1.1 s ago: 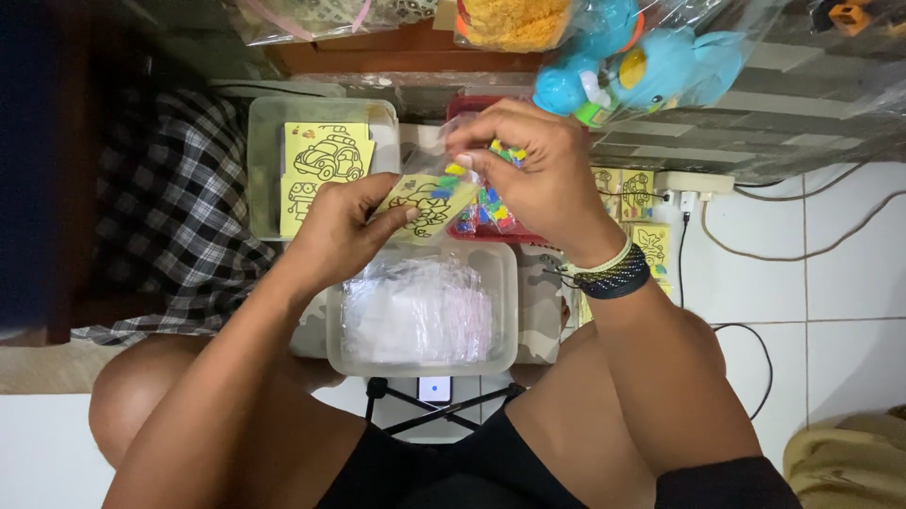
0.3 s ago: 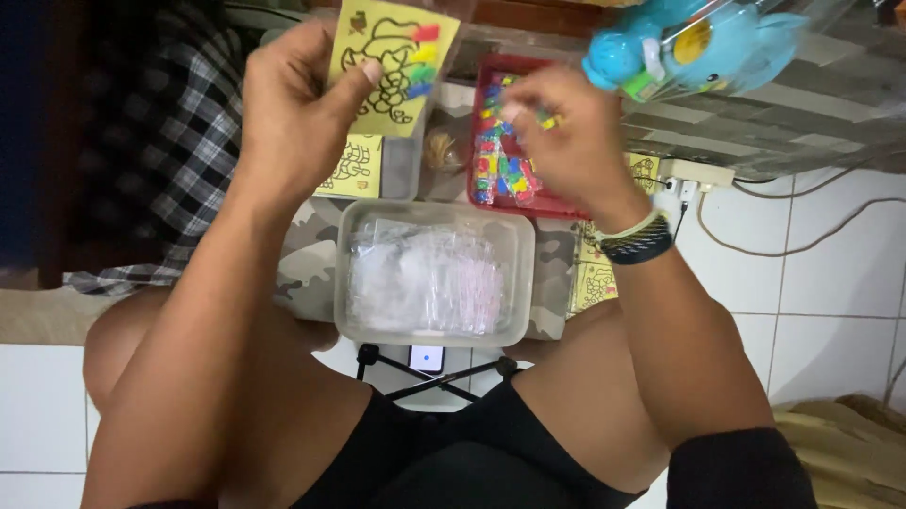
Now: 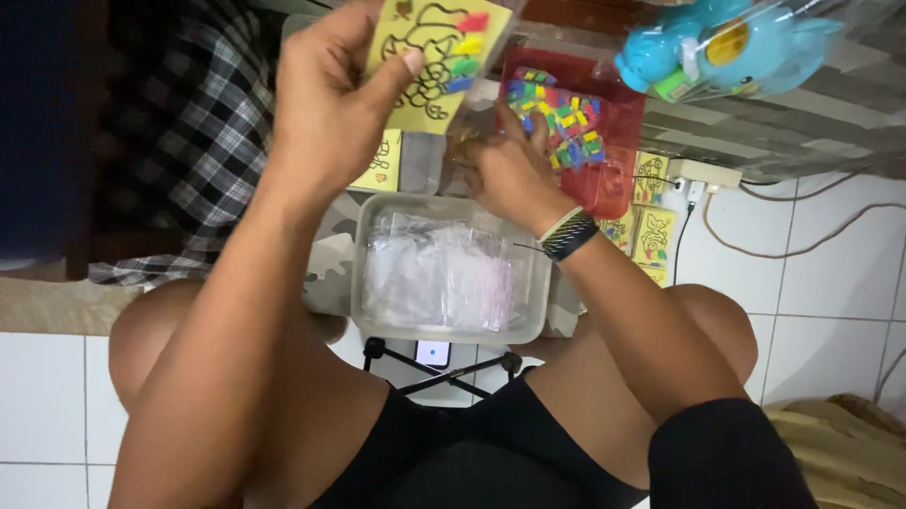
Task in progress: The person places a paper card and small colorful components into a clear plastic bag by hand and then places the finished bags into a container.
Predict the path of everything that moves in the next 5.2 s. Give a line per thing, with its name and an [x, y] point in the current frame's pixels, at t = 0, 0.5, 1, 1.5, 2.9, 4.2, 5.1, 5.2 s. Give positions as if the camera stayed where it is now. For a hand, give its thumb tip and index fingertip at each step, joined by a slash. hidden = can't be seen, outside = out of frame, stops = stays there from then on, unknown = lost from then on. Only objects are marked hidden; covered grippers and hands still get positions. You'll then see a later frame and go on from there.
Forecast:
clear plastic bag with yellow picture card and colorful pieces: [432, 59] [426, 100] [449, 97] [428, 83] [489, 148] [472, 143] [473, 136] [464, 132]
thin wooden toothpick: hidden hidden hidden [530, 118] [537, 84] hidden hidden hidden
left hand: [412, 61]/[418, 30] [430, 93]/[420, 102] [424, 99]/[430, 79] [410, 86]/[418, 64] [467, 153]/[480, 132] [462, 94]/[479, 100] [456, 106]/[475, 78] [448, 98]/[464, 64]
right hand: [472, 175]/[459, 158] [483, 135]/[482, 135] [466, 160]/[464, 150] [550, 119]/[553, 108] [532, 96]/[542, 73] [517, 104]/[498, 123] [533, 91]/[535, 55] [519, 96]/outside

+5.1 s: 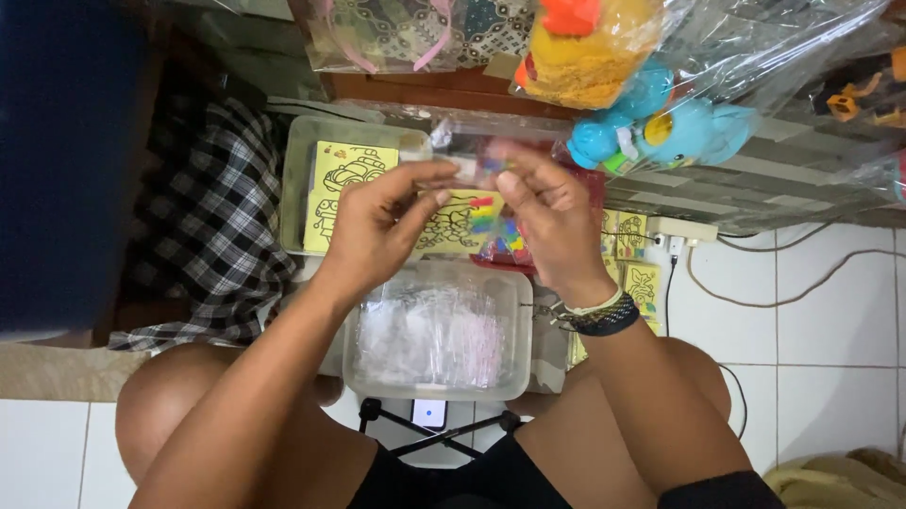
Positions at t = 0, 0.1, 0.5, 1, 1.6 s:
left hand: [443, 197]/[457, 176] [436, 190]/[448, 166] [436, 207]/[442, 180] [436, 204]/[434, 200] [436, 195]/[417, 208]
right hand: [506, 182]/[507, 153] [495, 188]/[529, 114] [487, 198]/[487, 169] [492, 191]/[492, 186] [494, 190]/[503, 178]

